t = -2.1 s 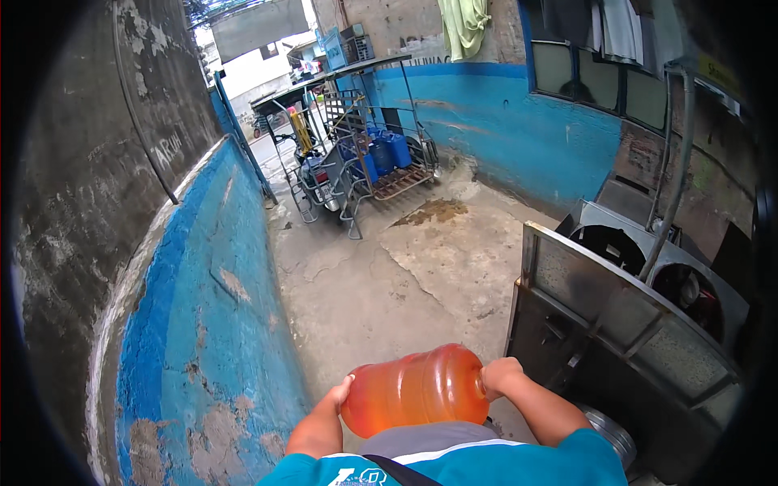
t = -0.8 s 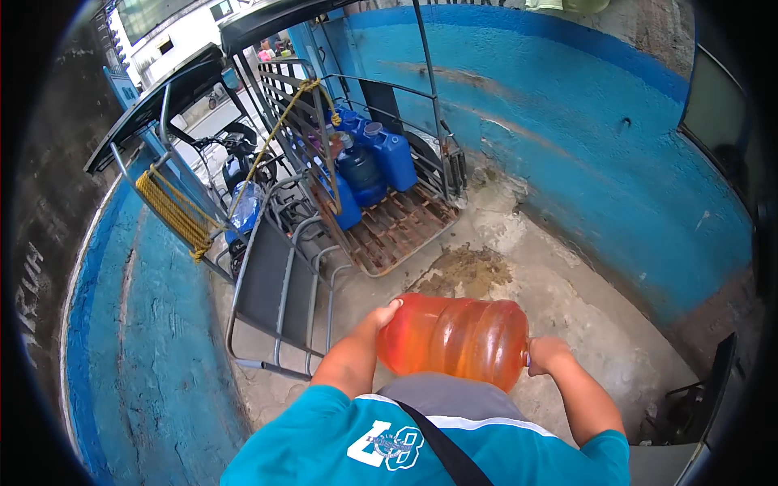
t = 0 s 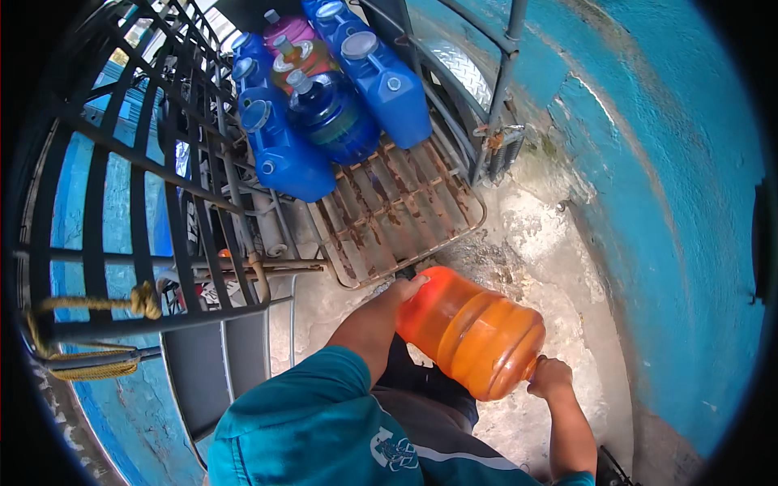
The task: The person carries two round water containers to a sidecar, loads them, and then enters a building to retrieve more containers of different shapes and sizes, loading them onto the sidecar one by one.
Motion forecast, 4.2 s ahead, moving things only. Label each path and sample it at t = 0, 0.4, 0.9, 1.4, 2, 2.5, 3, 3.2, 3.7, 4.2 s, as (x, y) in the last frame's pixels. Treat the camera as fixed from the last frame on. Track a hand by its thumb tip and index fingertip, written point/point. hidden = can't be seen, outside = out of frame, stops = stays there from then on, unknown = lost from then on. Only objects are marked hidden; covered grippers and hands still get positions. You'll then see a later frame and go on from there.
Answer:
orange round water jug: (470, 333) (432, 262) (396, 213) (358, 179) (360, 160) (363, 168) hidden hidden hidden hidden
left hand: (428, 277)/(414, 286) (401, 212)/(387, 220) (360, 213)/(362, 220) (320, 177)/(327, 183) (339, 175)/(340, 190) (424, 259)/(405, 269) outside outside outside outside
right hand: (534, 387)/(545, 366) (482, 325)/(492, 313) (399, 262)/(412, 268) (377, 199)/(406, 181) (390, 158)/(394, 124) (468, 262)/(472, 250) (374, 386)/(368, 383) outside outside outside

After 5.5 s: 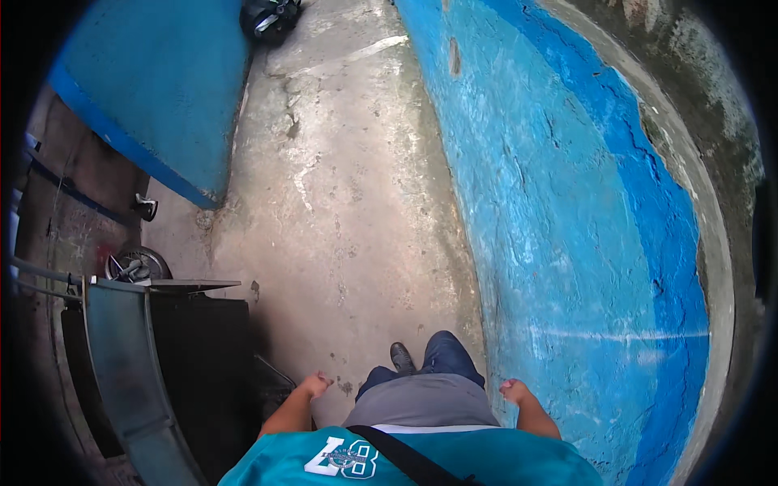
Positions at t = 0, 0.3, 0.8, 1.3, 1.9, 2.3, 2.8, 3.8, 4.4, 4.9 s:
left hand: (335, 384)/(328, 377) (304, 227)/(294, 227) (290, 144)/(281, 153) (295, 38)/(291, 42) (296, 17)/(291, 24) outside outside outside outside outside
right hand: (499, 389)/(503, 388) (475, 336)/(478, 339) (407, 55)/(411, 56) (410, 80)/(411, 81) outside outside outside outside outside outside

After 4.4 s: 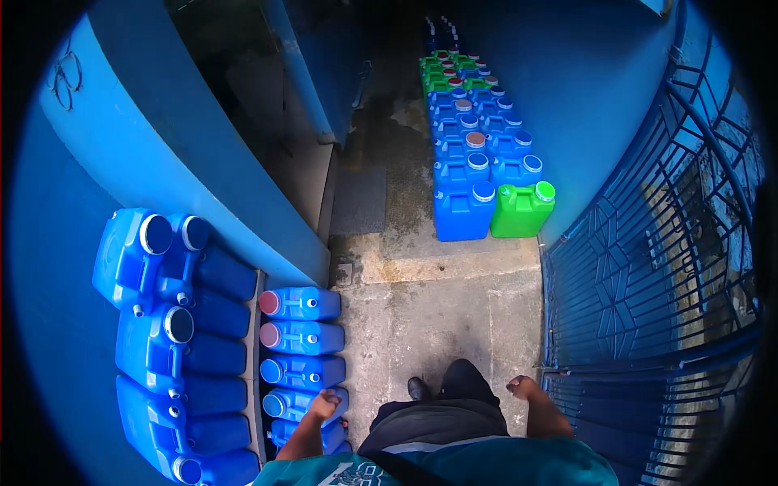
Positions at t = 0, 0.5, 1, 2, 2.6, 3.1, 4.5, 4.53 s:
blue jerrycan with light blue cap: (156, 422) (156, 422) (156, 422) (156, 422) (156, 432) outside hidden hidden
blue jerrycan with dark cap: (131, 255) (131, 255) (131, 255) (131, 255) (140, 261) (123, 416) hidden hidden
blue jerrycan with dark cap: (152, 341) (152, 341) (152, 341) (152, 341) (152, 341) (152, 341) outside outside
left hand: (334, 400)/(334, 392) (335, 268)/(327, 270) (372, 412)/(372, 425) (276, 451)/(281, 454) (174, 459)/(177, 455) unknown
right hand: (509, 387)/(512, 386) (499, 264)/(501, 266) (382, 212)/(381, 213) (227, 327)/(225, 326) (146, 272)/(148, 276) (157, 469)/(143, 456) outside outside

